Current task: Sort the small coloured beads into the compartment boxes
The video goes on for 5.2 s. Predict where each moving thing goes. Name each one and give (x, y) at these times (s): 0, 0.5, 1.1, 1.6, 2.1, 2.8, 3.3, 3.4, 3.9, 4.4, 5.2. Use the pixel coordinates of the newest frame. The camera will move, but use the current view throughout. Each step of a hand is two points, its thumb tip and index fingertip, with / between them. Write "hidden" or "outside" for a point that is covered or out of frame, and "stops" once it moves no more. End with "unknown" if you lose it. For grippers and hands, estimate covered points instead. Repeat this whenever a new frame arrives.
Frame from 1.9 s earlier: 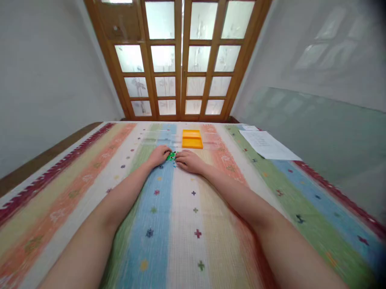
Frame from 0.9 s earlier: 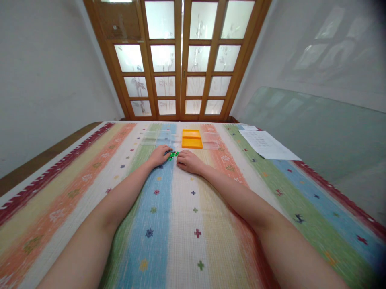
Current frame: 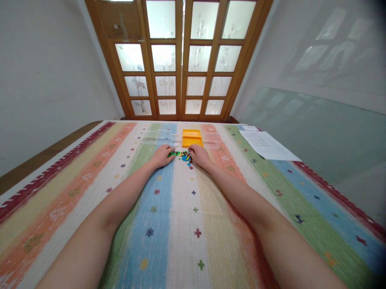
left hand: (175, 156)/(176, 151) (175, 156)/(177, 152) (177, 159)/(179, 153) (176, 158)/(181, 154) (171, 153)/(171, 151) (169, 156)/(172, 154) (172, 156)/(174, 155) (172, 155)/(174, 154) (174, 156)/(177, 155) (170, 160)/(170, 159) (172, 156)/(172, 155)
right hand: (191, 151)/(188, 151) (185, 152)/(181, 149) (183, 155)/(180, 149) (181, 161)/(180, 151) (184, 161)/(181, 150) (182, 159)/(181, 153) (182, 159)/(180, 153) (182, 159)/(180, 153) (182, 159)/(180, 154) (182, 159)/(180, 154) (182, 161)/(177, 158)

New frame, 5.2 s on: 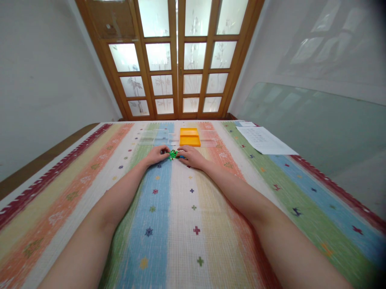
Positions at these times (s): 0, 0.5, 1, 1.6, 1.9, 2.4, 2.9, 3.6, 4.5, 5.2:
small green bead: (167, 152) (151, 140) (146, 139) (147, 138) (147, 139) (147, 141) (149, 143) hidden hidden hidden
left hand: (170, 155)/(170, 154) (151, 143)/(154, 141) (145, 142)/(146, 136) (148, 142)/(148, 136) (147, 140)/(148, 138) (148, 142)/(147, 141) (147, 143)/(149, 141) (153, 146)/(154, 140) stops
right hand: (180, 159)/(175, 157) (180, 158)/(175, 156) (180, 158)/(177, 156) (184, 158)/(181, 156) (181, 157)/(180, 157) (183, 153)/(181, 153) (185, 153)/(182, 154) (186, 151)/(183, 150) (190, 151)/(187, 151) (193, 149)/(191, 149)

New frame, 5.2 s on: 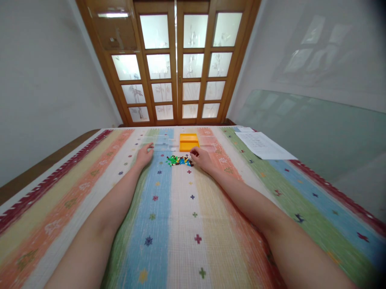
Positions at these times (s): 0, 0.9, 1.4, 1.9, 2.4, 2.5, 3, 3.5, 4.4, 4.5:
small blue bead: (191, 153) (206, 144) (202, 145) hidden hidden hidden (201, 147) stops
left hand: (152, 150)/(153, 144) (177, 164)/(183, 162) (177, 164)/(184, 160) (176, 164)/(182, 163) (173, 163)/(179, 163) (174, 163)/(180, 163) (172, 158)/(176, 159) stops
right hand: (192, 155)/(190, 155) (208, 146)/(206, 144) (203, 149)/(200, 146) (193, 155)/(190, 155) (192, 156)/(189, 157) (191, 157)/(189, 157) (182, 163)/(177, 162) (180, 164)/(177, 163) (181, 161)/(179, 161) (183, 159)/(180, 159)

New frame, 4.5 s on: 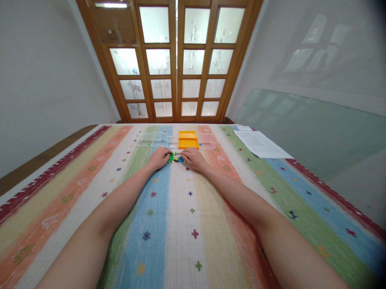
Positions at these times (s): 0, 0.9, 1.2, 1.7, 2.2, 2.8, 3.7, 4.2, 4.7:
pinch of green beads: hidden hidden hidden hidden hidden (166, 156) (165, 155) (166, 155) (157, 145)
left hand: (170, 155)/(173, 155) (171, 156)/(174, 155) (170, 156)/(174, 155) (167, 154)/(170, 154) (166, 155)/(169, 155) (163, 155)/(168, 155) (165, 158)/(167, 158) (167, 157)/(167, 158) (158, 146)/(158, 147)
right hand: (181, 156)/(179, 156) (194, 147)/(192, 141) (193, 148)/(192, 140) (195, 148)/(193, 144) (192, 151)/(189, 147) (191, 151)/(188, 147) (191, 151)/(188, 147) (181, 165)/(177, 163) (179, 168)/(176, 166)

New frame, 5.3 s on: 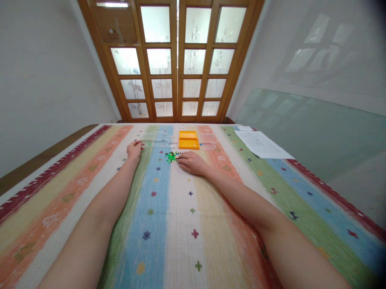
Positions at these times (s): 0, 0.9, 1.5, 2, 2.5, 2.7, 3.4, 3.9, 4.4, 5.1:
pinch of dark beads: hidden hidden hidden hidden hidden (176, 154) (167, 146) (160, 143) stops
left hand: (142, 144)/(142, 141) (140, 146)/(141, 146) (144, 144)/(144, 143) (153, 142)/(155, 141) (174, 158)/(176, 158) (177, 158)/(177, 158) (169, 145)/(169, 147) (160, 143)/(160, 140) (165, 152)/(166, 151) (165, 152)/(166, 152)

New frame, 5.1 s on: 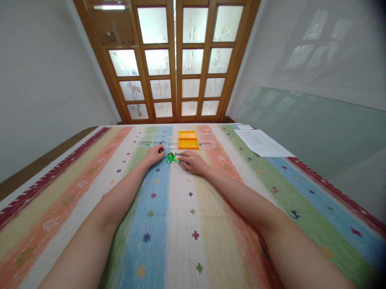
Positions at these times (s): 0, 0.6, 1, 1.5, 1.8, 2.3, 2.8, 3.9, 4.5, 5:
left hand: (164, 153)/(165, 153) (156, 147)/(157, 145) (158, 148)/(159, 147) (161, 146)/(162, 144) (161, 145)/(159, 139) (166, 157)/(167, 157) (165, 154)/(164, 155) (155, 144)/(155, 146) (151, 144)/(151, 141) (162, 150)/(165, 149)
right hand: (182, 162)/(177, 161) (182, 162)/(177, 162) (181, 162)/(177, 162) (182, 162)/(177, 162) (182, 163)/(177, 162) (182, 163)/(178, 162) (182, 163)/(177, 162) (182, 162)/(178, 161) (177, 169)/(172, 167) (176, 168)/(170, 166)

